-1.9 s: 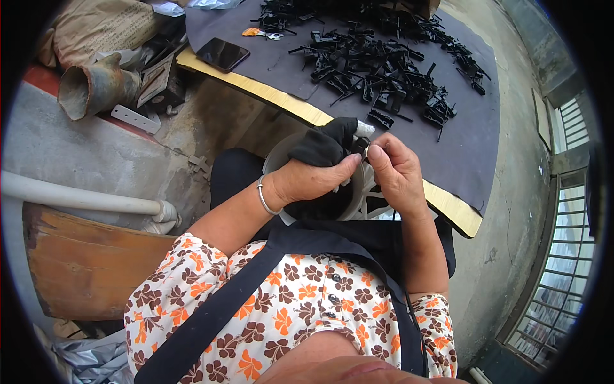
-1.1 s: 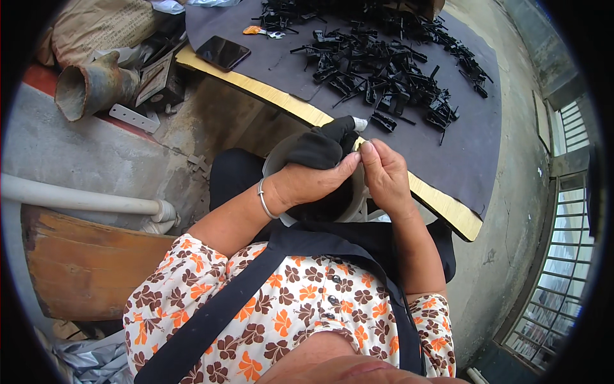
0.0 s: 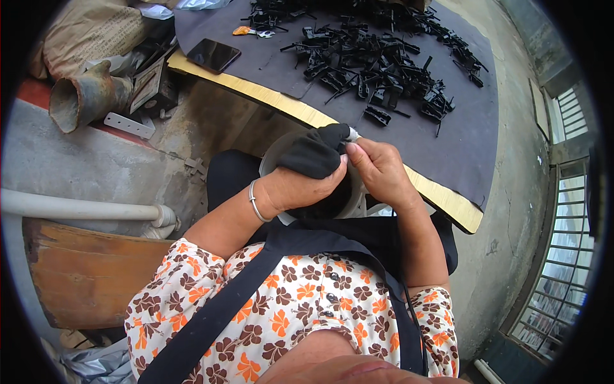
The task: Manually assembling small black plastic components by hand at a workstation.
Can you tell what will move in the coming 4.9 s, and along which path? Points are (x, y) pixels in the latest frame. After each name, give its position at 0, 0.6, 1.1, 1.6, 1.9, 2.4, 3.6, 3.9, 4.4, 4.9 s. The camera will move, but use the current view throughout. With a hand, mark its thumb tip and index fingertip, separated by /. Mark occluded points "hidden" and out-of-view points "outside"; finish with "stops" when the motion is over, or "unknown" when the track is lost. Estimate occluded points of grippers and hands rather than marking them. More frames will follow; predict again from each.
small metal trimming blade: (373, 147) (377, 147) (362, 142) (361, 146) (360, 149) (374, 146) (367, 150) (378, 149) (374, 151) (369, 153)
small black plastic part: (377, 115) (353, 136) (353, 140) (346, 133) (341, 128) (354, 144) hidden hidden hidden hidden
small black plastic part: (392, 99) (392, 99) (392, 99) (392, 99) (392, 99) (392, 99) (353, 134) (358, 155) (348, 140) (337, 125)
left hand: (345, 160)/(350, 147) (351, 140)/(360, 115) (353, 151)/(358, 127) (346, 149)/(361, 131) (346, 139)/(351, 116) (353, 157)/(359, 140) (346, 123)/(360, 114) (356, 149)/(363, 131) (350, 151)/(366, 131) (343, 135)/(349, 114)
right hand: (350, 145)/(356, 155) (365, 161)/(371, 138) (360, 145)/(369, 155) (352, 141)/(351, 155) (356, 152)/(356, 147) (358, 154)/(372, 147) (365, 155)/(370, 147) (361, 144)/(373, 143) (358, 145)/(362, 156) (366, 157)/(366, 145)

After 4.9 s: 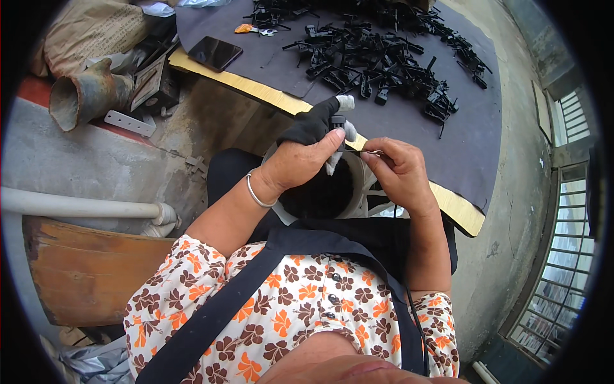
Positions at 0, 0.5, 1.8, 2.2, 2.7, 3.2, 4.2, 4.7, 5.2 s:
small metal trimming blade: (370, 153) (360, 147) hidden hidden hidden (373, 178) (365, 154) (364, 153) (360, 144)
small black plastic part: (338, 125) (351, 142) hidden hidden hidden hidden hidden hidden hidden
bunch of black plastic parts: (428, 97) (428, 97) (406, 117) (390, 104) stops
small black plastic part: hidden hidden hidden (349, 112) (344, 121) (352, 139) (341, 130) (352, 151) (345, 148)
left hand: (344, 135)/(350, 113) (352, 153)/(358, 141) (362, 108)/(382, 94) (342, 83)/(355, 73) (345, 131)/(350, 111) (350, 155)/(355, 125) (343, 139)/(351, 121) (344, 164)/(364, 144) (343, 158)/(352, 141)
right hand: (367, 157)/(367, 145) (360, 150)/(366, 160) (421, 140)/(427, 126) (408, 137)/(410, 118) (375, 142)/(382, 138) (351, 178)/(366, 164) (357, 160)/(358, 152) (356, 159)/(362, 157) (346, 152)/(349, 168)

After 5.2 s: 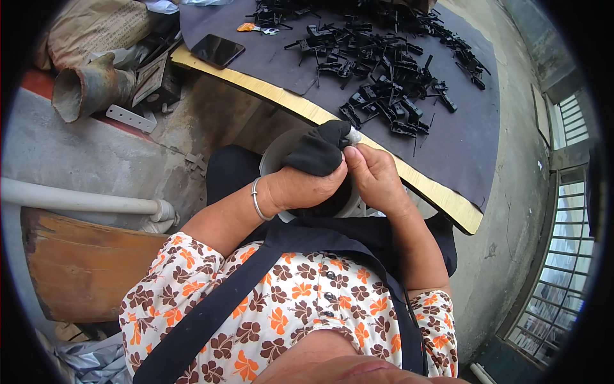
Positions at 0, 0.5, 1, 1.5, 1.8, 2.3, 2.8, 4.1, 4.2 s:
small metal trimming blade: (359, 141) (355, 135) (372, 140) (362, 149) (356, 155) (364, 142) hidden (378, 161) (379, 153)
small black plastic part: (351, 115) (345, 117) (345, 146) (346, 141) (343, 129) (347, 140) hidden hidden hidden
small black plastic part: (404, 129) (404, 129) (404, 129) (404, 129) (404, 129) (404, 129) (405, 128) (366, 136) (366, 136)
left hand: (342, 155)/(351, 137) (337, 137)/(330, 132) (352, 155)/(360, 141) (346, 148)/(351, 134) (344, 139)/(345, 123) (347, 154)/(354, 138) (345, 151)/(340, 141) (365, 149)/(372, 126) (365, 148)/(373, 123)
right hand: (345, 149)/(348, 165) (367, 138)/(364, 133) (359, 140)/(367, 146) (351, 142)/(350, 150) (357, 154)/(357, 148) (360, 147)/(366, 154) (399, 128)/(406, 126) (365, 155)/(373, 153) (366, 151)/(377, 151)

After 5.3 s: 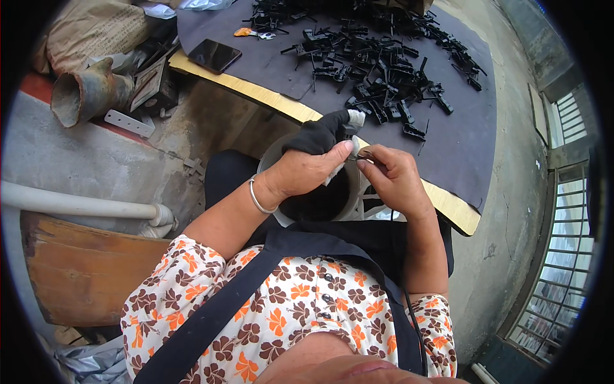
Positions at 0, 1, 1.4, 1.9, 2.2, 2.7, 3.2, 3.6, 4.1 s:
small metal trimming blade: (363, 157) hidden hidden hidden (400, 153) (382, 162) (373, 142) (366, 143) (378, 156)
small black plastic part: (345, 132) (352, 155) hidden hidden hidden hidden hidden hidden hidden
small black plastic part: (414, 132) (414, 132) (403, 133) (389, 154) (380, 141) (371, 145) (360, 144) (346, 135) (347, 130)
left hand: (349, 144)/(354, 121) (349, 170)/(352, 160) (358, 156)/(354, 147) (376, 156)/(387, 126) (374, 149)/(377, 126) (364, 149)/(372, 136) (362, 155)/(366, 137) (356, 147)/(354, 136) (345, 141)/(356, 119)
right hand: (364, 163)/(364, 158) (362, 153)/(368, 162) (413, 130)/(422, 137) (391, 139)/(396, 139) (382, 148)/(387, 148) (363, 158)/(375, 158) (369, 147)/(375, 160) (365, 147)/(364, 151) (370, 158)/(370, 149)

